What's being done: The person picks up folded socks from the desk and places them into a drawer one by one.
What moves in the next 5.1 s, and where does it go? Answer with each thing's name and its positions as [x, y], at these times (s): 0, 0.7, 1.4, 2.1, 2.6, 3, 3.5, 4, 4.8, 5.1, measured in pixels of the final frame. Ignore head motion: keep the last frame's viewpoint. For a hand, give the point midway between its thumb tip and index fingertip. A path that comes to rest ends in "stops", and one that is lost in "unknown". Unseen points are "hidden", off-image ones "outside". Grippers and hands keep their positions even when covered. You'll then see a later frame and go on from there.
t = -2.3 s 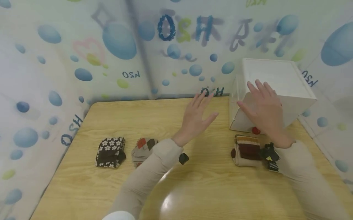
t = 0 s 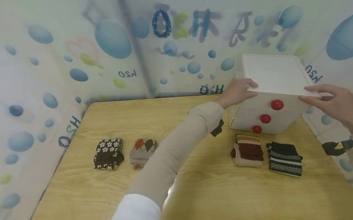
white drawer cabinet with red knobs: [271, 93] [266, 94] [251, 95] [227, 95] [210, 95] [200, 95] [191, 95] stops
white drawer with a red knob: [276, 104] [271, 105] [254, 105] [230, 105] [212, 105] [202, 104] [193, 105] stops
left hand: [255, 90] [249, 91] [231, 93] [206, 94] [189, 96] [178, 96] [169, 96] stops
right hand: [302, 90] [295, 93] [275, 93] [246, 92] [228, 92] [217, 92] [209, 92] stops

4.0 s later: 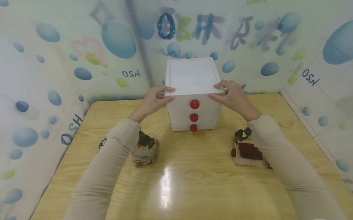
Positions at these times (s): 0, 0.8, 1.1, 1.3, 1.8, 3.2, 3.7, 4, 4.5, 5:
left hand: [172, 94] [171, 94] [171, 94] [171, 94] [171, 94] [187, 108] [190, 105] [192, 106] stops

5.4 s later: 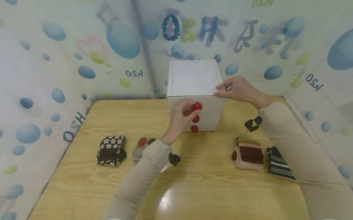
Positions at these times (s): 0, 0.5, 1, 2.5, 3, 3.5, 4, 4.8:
white drawer with a red knob: [197, 105] [197, 108] [198, 111] [199, 122] stops
left hand: [195, 108] [195, 114] [196, 123] [197, 149] [197, 149] [184, 154] [148, 152] [107, 137]

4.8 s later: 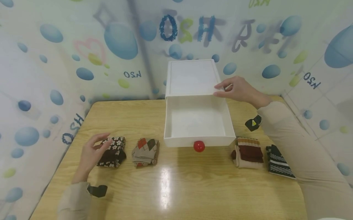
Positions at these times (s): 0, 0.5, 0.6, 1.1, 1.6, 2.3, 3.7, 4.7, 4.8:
dark brown floral folded socks: [111, 152] [111, 152] [111, 152] [111, 152] [111, 152] [111, 152] [109, 151] [116, 136] [117, 135]
left hand: [106, 138] [105, 140] [104, 141] [102, 143] [102, 144] [104, 146] [102, 143] [105, 127] [107, 126]

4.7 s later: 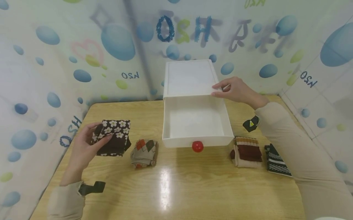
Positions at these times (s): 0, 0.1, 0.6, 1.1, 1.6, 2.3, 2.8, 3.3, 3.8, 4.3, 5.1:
dark brown floral folded socks: [113, 137] [114, 136] [123, 131] [134, 120] [165, 112] [188, 105] [200, 111] [206, 113] [208, 118] [207, 118] [205, 121]
left hand: [103, 129] [105, 128] [112, 121] [123, 104] [156, 96] [182, 91] [195, 99] [198, 102] [199, 107] [200, 108] [201, 99]

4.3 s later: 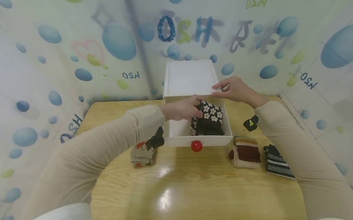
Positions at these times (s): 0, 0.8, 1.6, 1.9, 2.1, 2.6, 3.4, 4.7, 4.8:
left hand: [200, 108] [202, 100] [191, 94] [179, 93] [173, 96] [156, 99] [141, 123] [138, 143] [138, 143]

